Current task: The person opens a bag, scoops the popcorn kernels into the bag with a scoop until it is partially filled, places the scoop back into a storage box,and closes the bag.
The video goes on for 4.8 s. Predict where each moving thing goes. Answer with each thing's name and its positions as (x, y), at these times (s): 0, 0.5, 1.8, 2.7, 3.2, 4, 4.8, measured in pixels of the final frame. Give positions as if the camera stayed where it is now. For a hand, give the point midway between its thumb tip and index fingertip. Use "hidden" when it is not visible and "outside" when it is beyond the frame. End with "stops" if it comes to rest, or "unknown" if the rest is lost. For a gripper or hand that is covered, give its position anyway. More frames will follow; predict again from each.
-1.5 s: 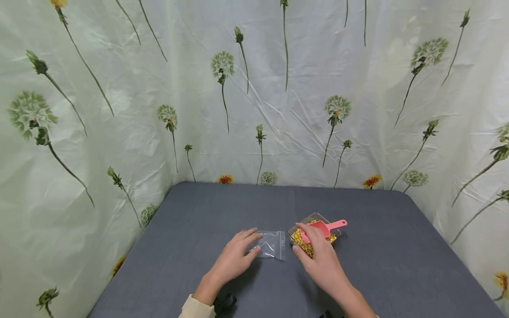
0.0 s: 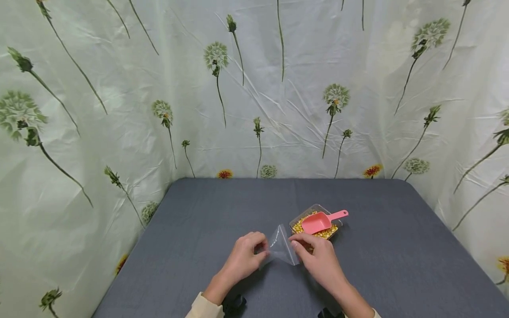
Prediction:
clear plastic zip bag: (279, 247) (280, 253) (277, 257) (278, 261) (278, 262) (277, 261) (277, 251)
left hand: (265, 254) (267, 256) (279, 257) (276, 260) (275, 260) (268, 258) (254, 255)
right hand: (288, 245) (286, 250) (277, 261) (278, 262) (278, 262) (282, 261) (297, 259)

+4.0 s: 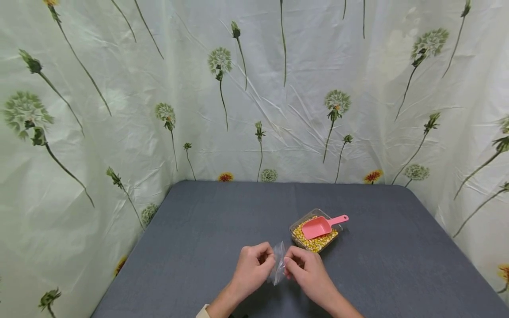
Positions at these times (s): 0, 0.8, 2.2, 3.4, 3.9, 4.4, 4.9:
clear plastic zip bag: (278, 264) (278, 254) (268, 252) (267, 255) (270, 260) (271, 265) (274, 263)
left hand: (269, 261) (254, 258) (275, 249) (270, 247) (274, 250) (277, 255) (282, 257)
right hand: (282, 264) (298, 263) (282, 252) (278, 254) (276, 255) (275, 266) (276, 262)

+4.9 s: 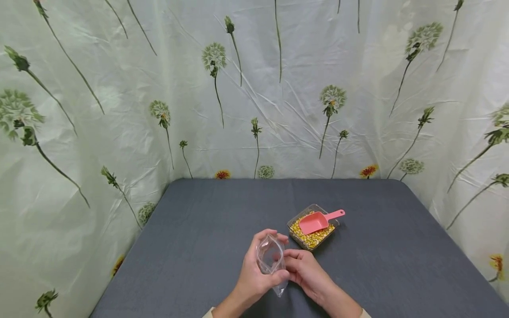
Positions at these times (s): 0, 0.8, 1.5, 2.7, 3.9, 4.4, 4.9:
clear plastic zip bag: (272, 260) (264, 242) (263, 231) (265, 237) stops
pink plastic scoop: (317, 222) (317, 222) (316, 223) (318, 222) (335, 216) (323, 220) (321, 222)
left hand: (279, 254) (272, 240) (270, 228) (272, 235) stops
right hand: (274, 258) (288, 237) (315, 211) (325, 221) (342, 217) (328, 221) (326, 222)

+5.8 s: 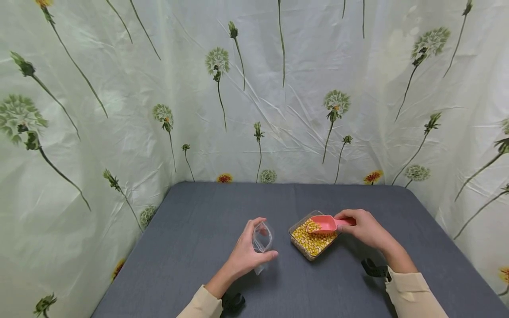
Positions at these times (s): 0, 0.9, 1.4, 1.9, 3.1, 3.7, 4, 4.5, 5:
clear plastic zip bag: (262, 240) (263, 241) (265, 243) (267, 243) (269, 253) (268, 254) (268, 254) (267, 253) (264, 248)
pink plastic scoop: (326, 224) (322, 220) (313, 224) (303, 229) (285, 239) (282, 241) stops
left hand: (270, 236) (271, 238) (272, 239) (274, 241) (280, 247) (279, 247) (279, 247) (278, 246) (274, 242)
right hand: (334, 226) (331, 223) (322, 226) (311, 230) (293, 240) (291, 241) (289, 242) (289, 241) (290, 237)

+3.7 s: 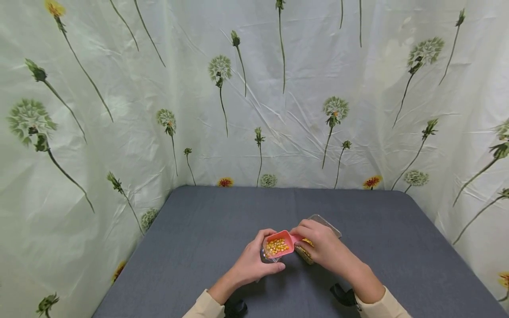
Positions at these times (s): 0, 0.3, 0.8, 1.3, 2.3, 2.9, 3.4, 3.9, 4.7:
clear plastic zip bag: (268, 256) (268, 256) (267, 255) (264, 250) (254, 237) stops
pink plastic scoop: (282, 243) (281, 244) (280, 243) (280, 241) (320, 219) (335, 226) (325, 234) (321, 234) (325, 224)
left hand: (279, 249) (278, 249) (278, 249) (274, 245) (258, 232) (259, 233) (262, 234) stops
right hand: (290, 244) (289, 244) (288, 243) (290, 239) (330, 222) (343, 227) (332, 235) (326, 235) (334, 226)

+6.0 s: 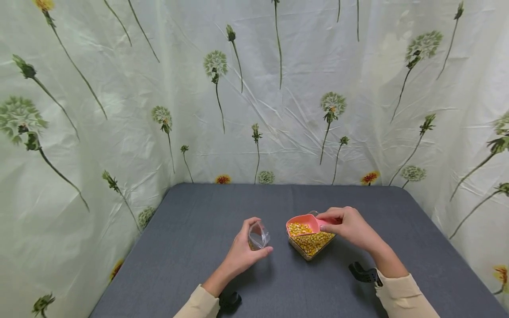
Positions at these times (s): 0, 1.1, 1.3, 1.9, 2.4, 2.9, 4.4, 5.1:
clear plastic zip bag: (258, 237) (264, 248) (263, 248) (263, 248) (262, 246) (262, 242) (267, 238) (266, 238)
pink plastic scoop: (307, 225) (286, 239) (284, 241) (279, 239) (277, 238) (285, 233) (333, 222) (321, 228)
left hand: (263, 235) (275, 247) (275, 246) (273, 244) (271, 243) (271, 241) (274, 237) (274, 236)
right hand: (315, 225) (293, 239) (291, 239) (287, 239) (286, 239) (295, 234) (342, 222) (326, 229)

